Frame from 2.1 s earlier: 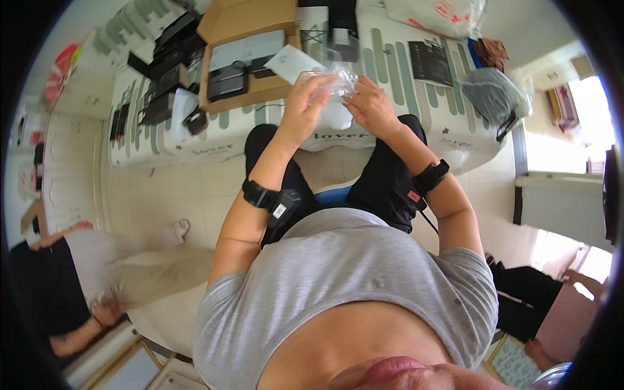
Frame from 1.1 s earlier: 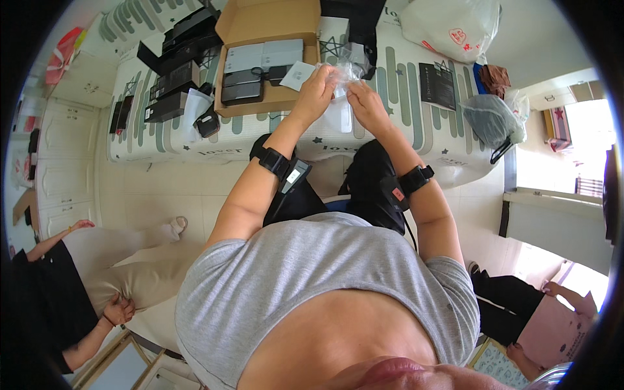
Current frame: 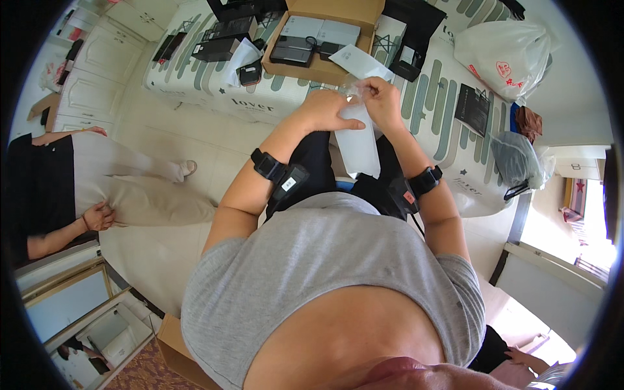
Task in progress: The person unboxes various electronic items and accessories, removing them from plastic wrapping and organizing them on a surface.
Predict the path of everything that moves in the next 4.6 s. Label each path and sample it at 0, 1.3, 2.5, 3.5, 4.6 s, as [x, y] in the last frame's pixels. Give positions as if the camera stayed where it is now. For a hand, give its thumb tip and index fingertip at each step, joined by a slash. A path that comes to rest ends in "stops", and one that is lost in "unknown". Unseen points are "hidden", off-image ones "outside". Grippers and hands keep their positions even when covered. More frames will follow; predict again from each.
small white plastic pouch: [357, 139] [370, 117] [369, 97] [373, 103] [440, 91]
crumpled clear plastic wrap: [351, 94] [372, 85] hidden hidden hidden
left hand: [361, 127]/[353, 105] [377, 115]/[371, 95] [370, 100]/[371, 91] [367, 108]/[364, 99] [283, 98]/[285, 97]
right hand: [365, 90]/[362, 85] [382, 82]/[384, 69] [384, 77]/[385, 67] [365, 125]/[380, 80] [383, 84]/[397, 70]

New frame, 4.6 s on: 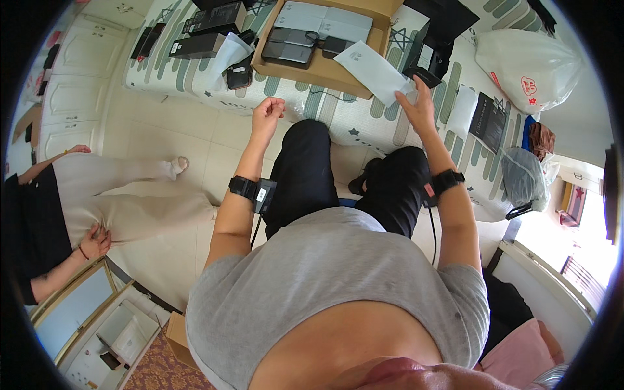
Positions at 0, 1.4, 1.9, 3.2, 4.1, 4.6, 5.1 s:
small white plastic pouch: [462, 110] [462, 110] [464, 109] [396, 157] [405, 163] [401, 162] [381, 170]
left hand: [282, 105]/[284, 104] [365, 116]/[367, 113] [367, 116]/[374, 116] [387, 158]/[398, 157] [387, 146]/[390, 144] [394, 151]/[397, 148] [391, 165]/[398, 124]
right hand: [400, 94]/[418, 79] [377, 128]/[374, 112] [457, 116]/[459, 115] [391, 191]/[397, 169] [394, 174]/[395, 155] [389, 174]/[399, 170] [405, 162]/[401, 158]

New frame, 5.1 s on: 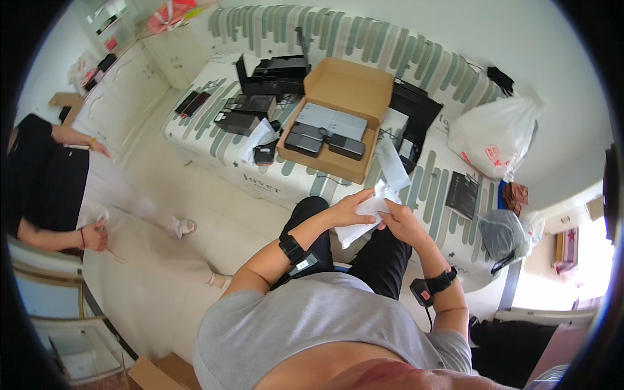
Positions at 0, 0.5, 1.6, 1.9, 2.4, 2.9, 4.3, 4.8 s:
small white plastic pouch: [365, 215] [374, 212] [324, 228] [367, 221] [397, 233] [385, 234] [434, 201] [436, 204]
left hand: [373, 218]/[377, 189] [374, 216]/[378, 196] [234, 199]/[241, 178] [335, 206]/[340, 175] [391, 234]/[401, 217] [390, 223]/[398, 212] [310, 196]/[316, 198] [306, 205]/[312, 207]
right hand: [384, 215]/[381, 213] [377, 219]/[378, 213] [349, 211]/[347, 219] [374, 215]/[369, 222] [404, 224]/[400, 226] [387, 228]/[391, 241] [449, 197]/[451, 195] [452, 197]/[454, 188]

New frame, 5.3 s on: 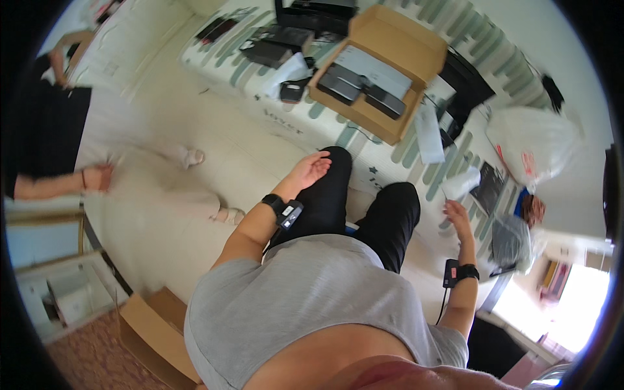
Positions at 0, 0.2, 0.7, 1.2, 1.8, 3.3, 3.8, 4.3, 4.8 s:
large white plastic pouch: [289, 77] [289, 77] [289, 77] [289, 77] [289, 77] [289, 77] [287, 78] [298, 79] [299, 68]
left hand: [318, 155]/[327, 154] [292, 157]/[293, 159] [263, 159]/[265, 163] [272, 160]/[271, 165] [229, 99]/[225, 100] [261, 138]/[254, 130] [280, 96]/[266, 86] [287, 93]/[287, 91] [292, 80]/[287, 80]
right hand: [448, 207]/[448, 202] [447, 236]/[443, 238] [447, 274]/[443, 272] [446, 268]/[442, 266] [455, 256]/[452, 253] [408, 197]/[401, 198] [414, 184]/[407, 186] [408, 186]/[403, 188] [400, 181]/[395, 182]

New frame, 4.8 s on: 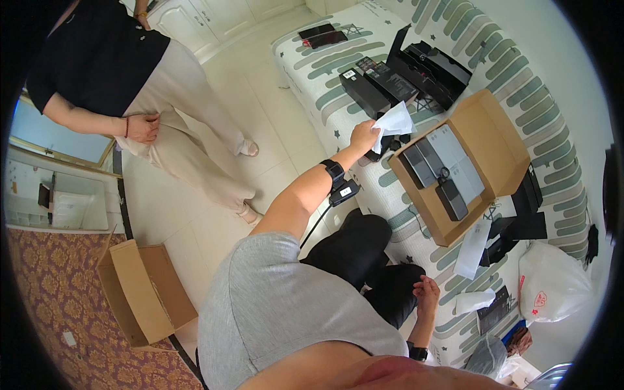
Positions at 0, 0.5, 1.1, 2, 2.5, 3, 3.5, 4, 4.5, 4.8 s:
left hand: [380, 131]/[375, 127] [381, 143]/[370, 123] [365, 219]/[364, 209] [341, 234]/[342, 239] [331, 206]/[338, 206] [327, 216]/[331, 216] [332, 221]/[335, 222] [334, 218]/[337, 219] [345, 172]/[350, 172] [346, 171]/[352, 170]
right hand: [427, 279]/[422, 277] [425, 284]/[420, 282] [417, 286]/[408, 289] [413, 291]/[406, 294] stops

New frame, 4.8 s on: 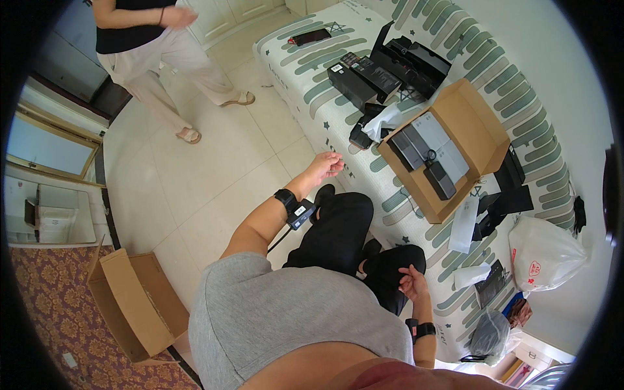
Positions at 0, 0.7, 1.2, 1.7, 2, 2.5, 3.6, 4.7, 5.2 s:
large white plastic pouch: [382, 121] [382, 121] [377, 118] [434, 221] [441, 252] [447, 244] [424, 245] [403, 219] [407, 231]
left hand: [337, 158]/[342, 158] [347, 143]/[349, 141] [363, 129]/[359, 130] [400, 220]/[404, 217] [402, 244]/[411, 236] [415, 251]/[420, 244] [428, 230]/[440, 205] [390, 182]/[392, 191] [396, 197]/[395, 209]
right hand: [414, 266]/[402, 271] [414, 267]/[401, 272] [410, 268]/[396, 274] [456, 229]/[444, 219] [469, 255]/[464, 244] [418, 261]/[420, 249] [428, 277]/[426, 278] [422, 245]/[420, 238] [424, 260]/[421, 260]

